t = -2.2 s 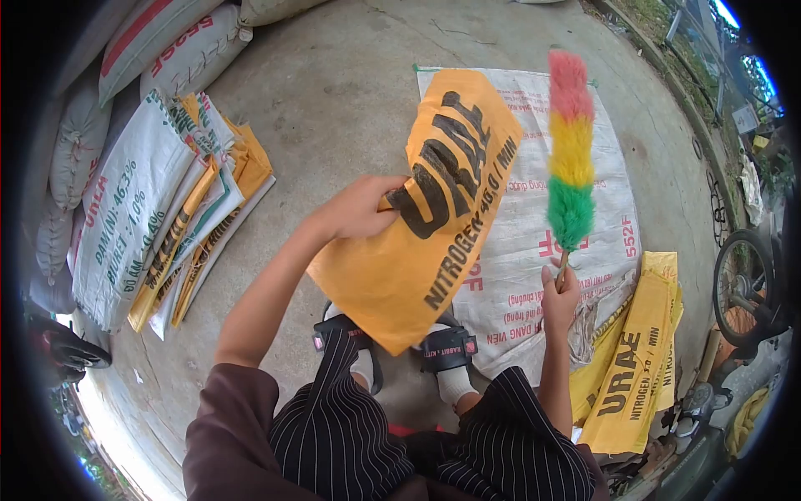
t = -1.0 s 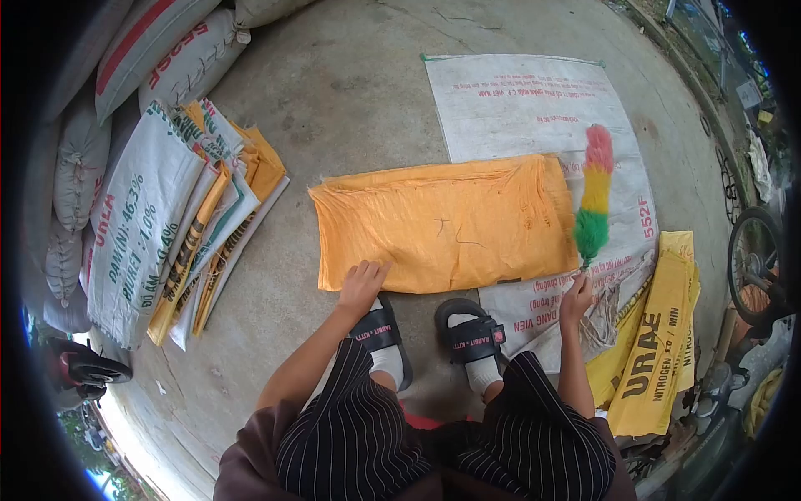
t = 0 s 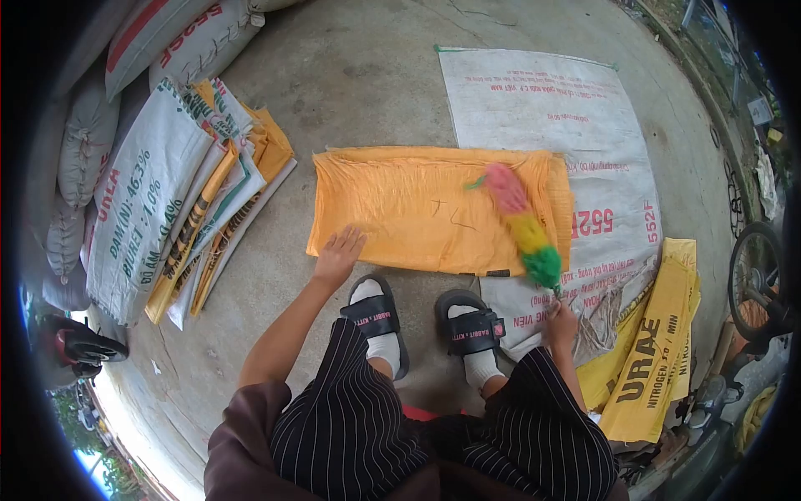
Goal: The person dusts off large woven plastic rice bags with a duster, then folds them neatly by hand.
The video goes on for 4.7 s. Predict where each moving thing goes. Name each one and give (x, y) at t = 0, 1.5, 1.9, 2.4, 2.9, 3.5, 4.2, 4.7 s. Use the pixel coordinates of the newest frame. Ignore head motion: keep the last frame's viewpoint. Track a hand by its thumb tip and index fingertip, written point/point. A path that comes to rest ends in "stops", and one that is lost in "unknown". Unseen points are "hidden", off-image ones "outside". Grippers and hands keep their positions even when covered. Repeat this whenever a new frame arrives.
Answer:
pink, yellow and green feather duster: (526, 232) (616, 218) (684, 337) (682, 312) (533, 90) (571, 180) (542, 171) (611, 161)
orange woven URAE sack: (438, 213) (230, 343) (249, 310) stops
golden-yellow woven URAE sack: (648, 354) (648, 354) (648, 354) (668, 352) (561, 195) (458, 156) (431, 154) (466, 158)
left hand: (353, 250)/(362, 236) (287, 353)/(273, 334) (299, 342)/(293, 322) (313, 298)/(319, 276) (476, 262)/(462, 230) (432, 259)/(433, 224) (320, 206)/(299, 193) (467, 255)/(467, 213)
right hand: (558, 302)/(559, 307) (603, 317)/(598, 322) (650, 380)/(653, 382) (653, 369)/(650, 376) (533, 190)/(535, 203) (550, 254)/(546, 261) (496, 231)/(500, 238) (567, 214)/(569, 221)

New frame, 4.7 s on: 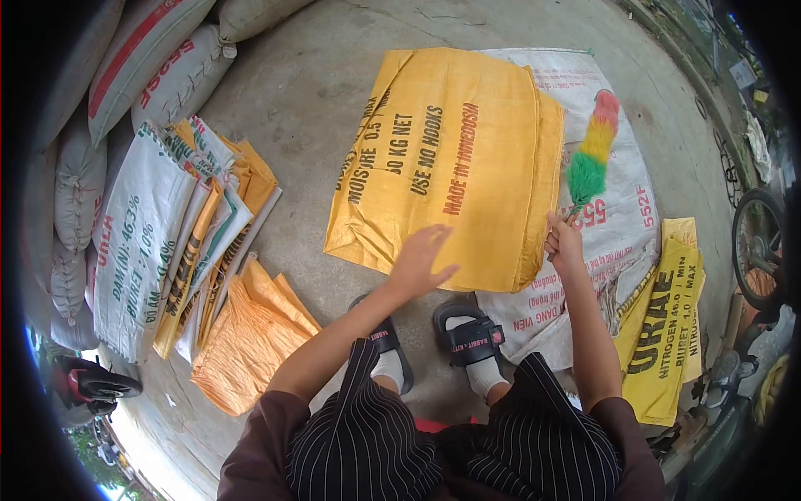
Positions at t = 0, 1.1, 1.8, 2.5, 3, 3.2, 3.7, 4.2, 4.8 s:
pink, yellow and green feather duster: (593, 153) (587, 160) (451, 204) (631, 199) (453, 159) (621, 164) (327, 193) (633, 173) (494, 284)
golden-yellow woven URAE sack: (444, 169) (472, 195) (463, 188) (459, 194) (455, 202) (453, 198) (454, 199) (457, 198) (472, 184)
left hand: (454, 268)/(449, 226) (312, 272)/(310, 279) (291, 259)/(293, 267) (290, 283)/(290, 287) (287, 295)/(290, 299) (280, 300)/(283, 303) (290, 281)/(286, 280) (290, 248)/(279, 244) (316, 179)/(300, 177)
right hand: (553, 213)/(556, 220) (588, 252)/(585, 254) (518, 275)/(520, 282) (618, 271)/(615, 274) (510, 228)/(512, 233) (618, 224)/(616, 231) (400, 221)/(406, 223) (622, 224)/(616, 235) (582, 335)/(582, 348)

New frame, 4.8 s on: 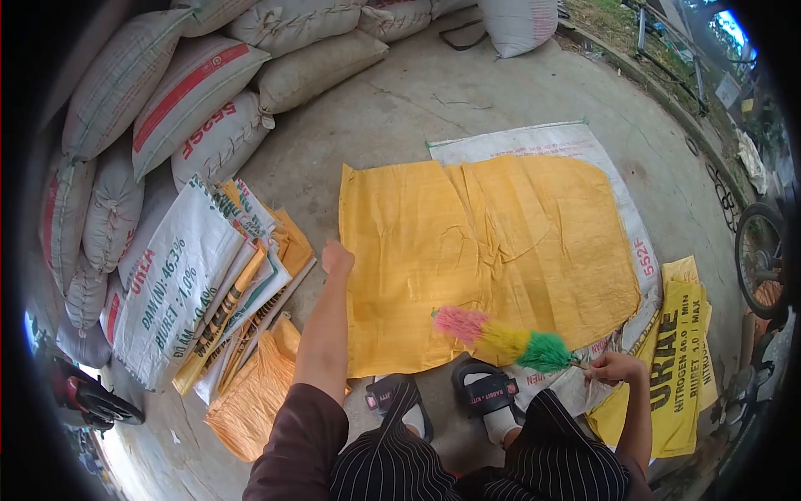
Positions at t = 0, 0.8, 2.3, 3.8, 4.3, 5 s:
pink, yellow and green feather duster: (507, 339) (468, 99) (647, 295) (394, 261) (616, 218) (559, 229)
golden-yellow woven URAE sack: (486, 257) (561, 237) (485, 275) (485, 286) (475, 291) (466, 253)
left hand: (351, 251)/(336, 248) (421, 364)/(436, 365) (323, 329)/(335, 328) (331, 309)/(338, 313) (322, 326)/(332, 327) (258, 249)/(279, 238)
right hand: (587, 374)/(588, 387) (605, 221)/(597, 234) (638, 350)/(635, 356) (462, 295)/(470, 299) (630, 274)/(629, 282) (577, 292)/(574, 300)

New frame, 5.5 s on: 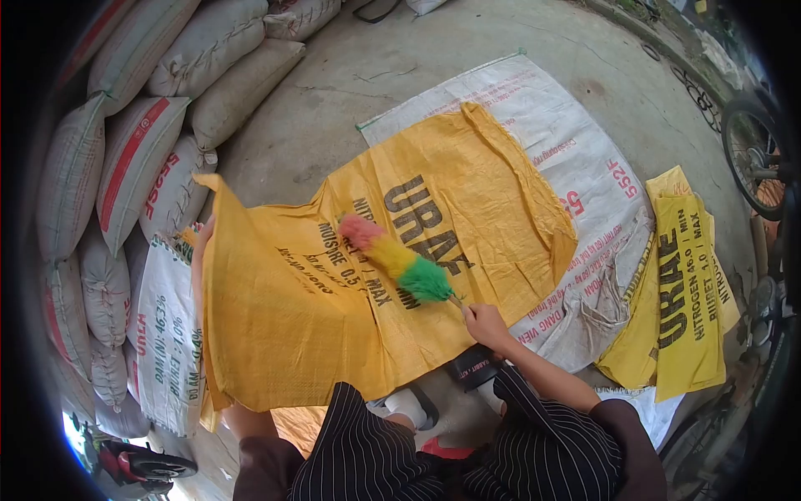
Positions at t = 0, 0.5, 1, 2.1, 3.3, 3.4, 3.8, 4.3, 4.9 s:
pink, yellow and green feather duster: (397, 261) (602, 145) (549, 187) (470, 212) (453, 228) (478, 248) (597, 187) (508, 215) (534, 197)
golden-yellow woven URAE sack: (382, 269) (447, 209) (453, 227) (440, 230) (431, 232) (438, 213) (475, 201) (471, 207) (353, 224)
left hand: (224, 218)/(236, 214) (547, 178)/(513, 156) (400, 283)/(368, 272) (395, 289)/(393, 282) (415, 283)/(402, 257) (451, 266)/(434, 232) (522, 234)/(511, 205) (474, 246)/(454, 247) (318, 255)/(321, 240)
right hand: (462, 308)/(468, 314) (615, 241)/(588, 241) (574, 263)/(580, 265) (506, 298)/(508, 305) (498, 294)/(500, 300) (500, 293)/(500, 302) (582, 267)/(573, 280) (539, 288)/(542, 297) (550, 289)/(546, 305)

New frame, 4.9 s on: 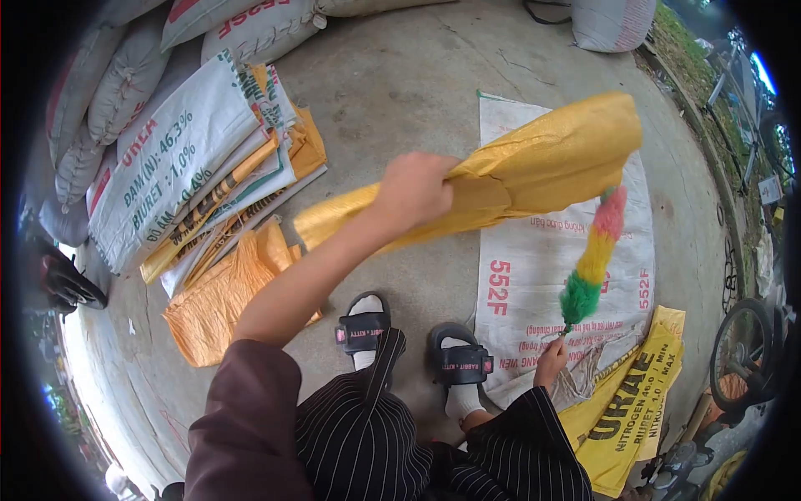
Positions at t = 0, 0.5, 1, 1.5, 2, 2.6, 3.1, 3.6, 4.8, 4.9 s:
pink, yellow and green feather duster: (595, 259) (550, 223) (503, 232) (659, 301) (622, 358) (643, 265) (570, 176) (594, 275) (616, 251) (614, 253)
golden-yellow woven URAE sack: (488, 182) (164, 300) (179, 309) (273, 314) stops
bright yellow woven URAE sack: (626, 413) (626, 413) (626, 413) (626, 413) (626, 413) (637, 380) (541, 240) (519, 235) (518, 232) (514, 226)
left hand: (442, 185)/(451, 173) (182, 351)/(172, 337) (252, 341)/(238, 312) (255, 341)/(256, 321) (373, 329)/(392, 307) (423, 358)/(432, 323) (480, 336)/(496, 300) (465, 300)/(478, 273) (439, 247)/(436, 217) (506, 320)/(521, 272)
right hand: (560, 337)/(548, 348) (539, 317)/(530, 332) (521, 325)/(518, 336) (614, 373)/(610, 378) (599, 414)/(610, 417) (638, 349)/(635, 354) (582, 261)/(573, 269) (540, 313)/(536, 325) (606, 298)/(594, 308) (602, 296)/(592, 307)

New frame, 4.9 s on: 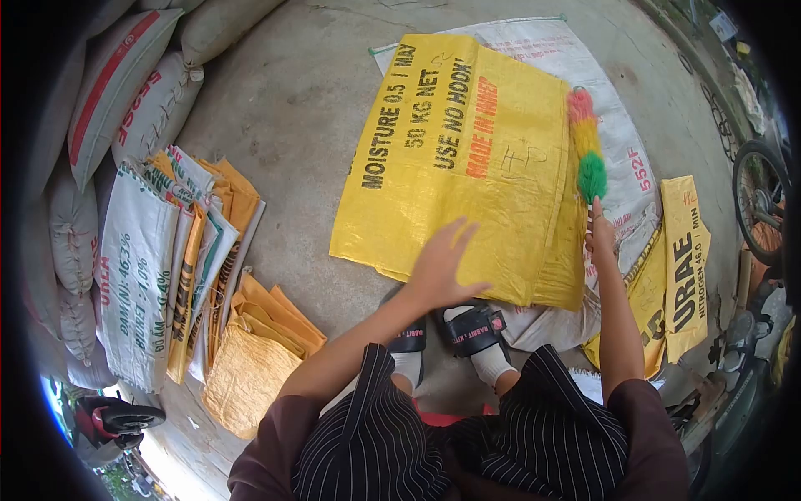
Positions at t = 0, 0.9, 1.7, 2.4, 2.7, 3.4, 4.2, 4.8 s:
pink, yellow and green feather duster: (586, 148) (539, 99) (407, 211) (650, 185) (428, 158) (654, 165) (384, 120) (564, 120)
bright yellow woven URAE sack: (461, 169) (457, 167) (448, 165) (436, 170) (440, 167) (429, 175) (435, 182) (435, 169)
left hand: (484, 281)/(475, 223) (475, 203)/(473, 213) (308, 303)/(312, 312) (275, 304)/(287, 300) (290, 310)/(300, 312) (284, 319)/(292, 314) (264, 284)/(274, 283) (265, 237)/(264, 237)
right hand: (592, 200)/(587, 215) (569, 198)/(566, 200) (492, 275)/(497, 276) (644, 236)/(640, 246) (492, 241)/(494, 244) (637, 204)/(637, 208) (443, 171)/(446, 176) (612, 188)/(608, 204)

